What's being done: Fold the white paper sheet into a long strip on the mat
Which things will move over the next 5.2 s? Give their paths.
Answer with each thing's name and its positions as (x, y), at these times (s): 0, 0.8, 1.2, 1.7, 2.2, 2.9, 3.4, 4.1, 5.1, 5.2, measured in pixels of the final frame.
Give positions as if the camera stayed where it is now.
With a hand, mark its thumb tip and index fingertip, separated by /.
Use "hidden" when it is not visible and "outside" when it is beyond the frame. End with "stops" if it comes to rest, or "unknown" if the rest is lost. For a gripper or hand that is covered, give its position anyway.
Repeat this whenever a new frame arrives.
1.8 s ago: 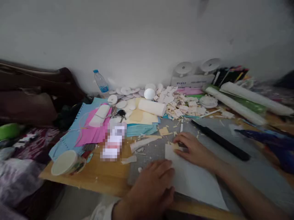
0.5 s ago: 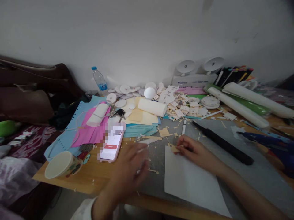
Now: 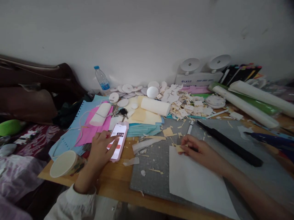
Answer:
white paper sheet: (198, 180) (199, 181) (199, 181) (201, 182) (201, 182) (192, 179) (190, 175) (190, 177) stops
small yellow paper square: (180, 149) (180, 149) (180, 147) (188, 138) (186, 143) (183, 154) (179, 155) (174, 156) stops
left hand: (118, 139)/(120, 136) (116, 132)/(120, 132) (99, 145)/(105, 141) (158, 193)/(169, 189) (162, 166)/(168, 160) (176, 150)/(173, 147) (179, 151)/(175, 144) (177, 153)/(173, 147) (176, 150)/(173, 148) (176, 150)/(173, 148)
right hand: (181, 145)/(184, 147) (181, 145)/(184, 148) (182, 145)/(184, 147) (190, 135)/(186, 132) (188, 142)/(185, 139) (185, 150)/(186, 150) (174, 147)/(176, 147) (177, 148)/(179, 151) (176, 148)/(176, 152) (176, 148)/(176, 151)

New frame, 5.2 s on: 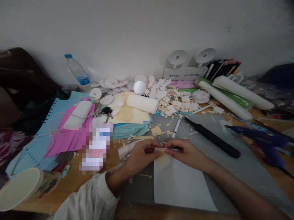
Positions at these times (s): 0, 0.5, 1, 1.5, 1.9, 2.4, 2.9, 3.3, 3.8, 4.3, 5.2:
white paper sheet: (181, 182) (181, 181) (182, 181) (182, 181) (182, 181) (187, 183) (193, 182) stops
small yellow paper square: (164, 158) (163, 158) (160, 159) (161, 158) (161, 158) (166, 158) (170, 158) stops
left hand: (165, 153)/(162, 150) (164, 154)/(162, 149) (162, 155)/(161, 148) (156, 150)/(156, 152) (159, 163)/(161, 158) (161, 163)/(160, 154) (157, 154)/(155, 154) (157, 155)/(154, 154) (156, 157)/(155, 155) (156, 156)/(154, 154) (135, 146)/(137, 149)
right hand: (164, 150)/(165, 153) (165, 151)/(165, 152) (168, 148)/(168, 150) (168, 149)/(168, 151) (169, 149)/(168, 150) (174, 150)/(173, 153) (176, 150)/(176, 152) stops

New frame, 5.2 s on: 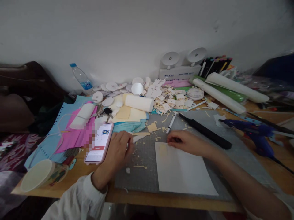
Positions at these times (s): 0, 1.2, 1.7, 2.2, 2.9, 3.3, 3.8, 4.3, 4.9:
small yellow paper square: (163, 150) (163, 150) (163, 149) (162, 150) (160, 150) (160, 145) stops
left hand: (130, 140)/(132, 143) (143, 139)/(143, 140) (120, 149)/(121, 154) (135, 158)/(138, 160) (141, 171)/(145, 168) (175, 177)/(175, 158) (173, 178)/(175, 155) (166, 165)/(168, 155) (164, 163)/(166, 154)

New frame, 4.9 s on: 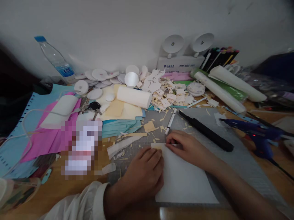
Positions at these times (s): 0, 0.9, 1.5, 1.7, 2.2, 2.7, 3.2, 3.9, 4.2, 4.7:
white paper sheet: (182, 176) (182, 179) (183, 179) (183, 179) (183, 178) (183, 181) (183, 185) (173, 190) (169, 189) (186, 189)
left hand: (164, 172)/(166, 160) (168, 181)/(163, 164) (171, 184)/(164, 164) (170, 185)/(164, 164) (166, 189)/(170, 159) (165, 196)/(173, 166) (164, 197)/(166, 165) (165, 197)/(164, 160) (165, 197)/(164, 159) (166, 195)/(167, 164)
right hand: (169, 144)/(171, 147) (168, 145)/(170, 149) (167, 147)/(168, 150) (168, 148)/(169, 150) (171, 150)/(172, 154) (173, 158)/(177, 163) (178, 168)/(178, 172) (184, 191)/(181, 193) (186, 201)/(178, 200) (174, 150)/(174, 151)

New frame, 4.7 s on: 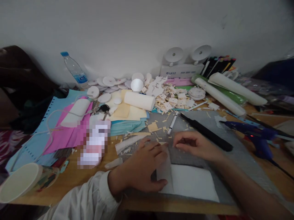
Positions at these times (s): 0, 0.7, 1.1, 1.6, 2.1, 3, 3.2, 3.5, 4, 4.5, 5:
white paper sheet: (185, 179) (188, 177) (188, 175) (157, 175) (155, 178) (160, 178) (159, 178) (159, 179) (157, 180) stops
small yellow paper square: hidden (161, 149) (165, 149) (175, 151) (172, 150) (179, 132) stops
left hand: (167, 184)/(169, 159) (191, 201)/(188, 188) (190, 203)/(186, 196) (152, 171)/(151, 175) (165, 151)/(164, 146) (162, 146)/(163, 148) (161, 147)/(162, 148) (161, 147)/(162, 148) (159, 149)/(161, 149) (158, 148)/(161, 149) (160, 148)/(162, 149)
right hand: (174, 145)/(175, 147) (163, 153)/(160, 145) (166, 151)/(168, 149) (176, 154)/(172, 150) (174, 152)/(170, 147) (165, 152)/(164, 147) (169, 146)/(169, 149) (166, 148)/(168, 150) (165, 148)/(164, 150) stops

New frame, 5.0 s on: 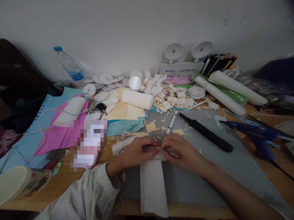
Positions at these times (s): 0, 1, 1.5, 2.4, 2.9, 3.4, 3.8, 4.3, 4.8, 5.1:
white paper sheet: (153, 183) (156, 176) (156, 177) (156, 178) (157, 179) (158, 181) (157, 181) (158, 182) (157, 182) (161, 179)
smartphone in pink case: (90, 145) (90, 145) (89, 144) (72, 142) stops
left hand: (158, 149)/(160, 150) (124, 139)/(118, 125) (101, 141)/(83, 135) (93, 134)/(74, 126) (165, 149)/(164, 145) (163, 148)/(159, 151) (160, 146)/(159, 149) (162, 151)/(157, 152) (161, 149)/(158, 151) (163, 155)/(159, 152)
right hand: (164, 151)/(163, 152) (165, 149)/(166, 152) (163, 150)/(164, 153) (164, 149)/(163, 151) (166, 147)/(165, 149) (164, 150)/(166, 154) (164, 151)/(167, 158) (163, 152)/(166, 153) (163, 154)/(164, 160) (164, 151)/(166, 155)

